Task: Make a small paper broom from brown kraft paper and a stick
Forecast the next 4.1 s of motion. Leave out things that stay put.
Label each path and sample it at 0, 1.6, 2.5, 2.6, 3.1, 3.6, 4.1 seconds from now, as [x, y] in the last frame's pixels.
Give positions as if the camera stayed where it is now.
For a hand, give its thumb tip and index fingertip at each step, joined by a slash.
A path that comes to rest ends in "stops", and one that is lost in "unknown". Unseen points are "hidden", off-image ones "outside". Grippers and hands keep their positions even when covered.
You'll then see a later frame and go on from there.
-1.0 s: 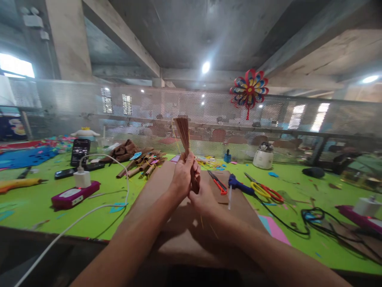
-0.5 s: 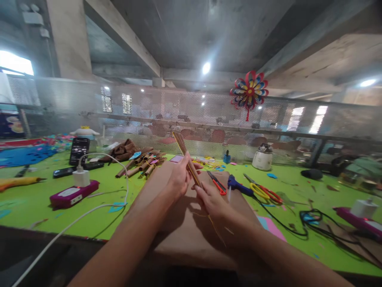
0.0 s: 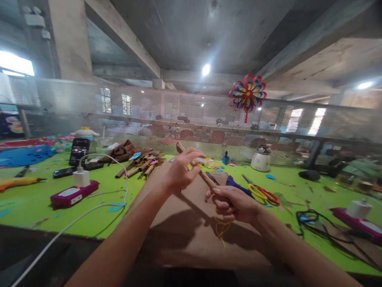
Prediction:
brown paper broom with yellow string: [200, 172] [208, 199] [209, 206] [210, 207] [211, 209] stops
left hand: [197, 166]/[206, 160] [200, 206]/[203, 206] [204, 208]/[203, 213] [202, 209]/[199, 214] [199, 211]/[194, 214] [199, 211]/[197, 212] [199, 212]/[199, 211]
right hand: [215, 191]/[210, 197] [230, 210]/[230, 212] [231, 214]/[233, 215] [233, 215]/[235, 216] [244, 208]/[247, 215] [251, 209]/[258, 217] [238, 206]/[233, 207]

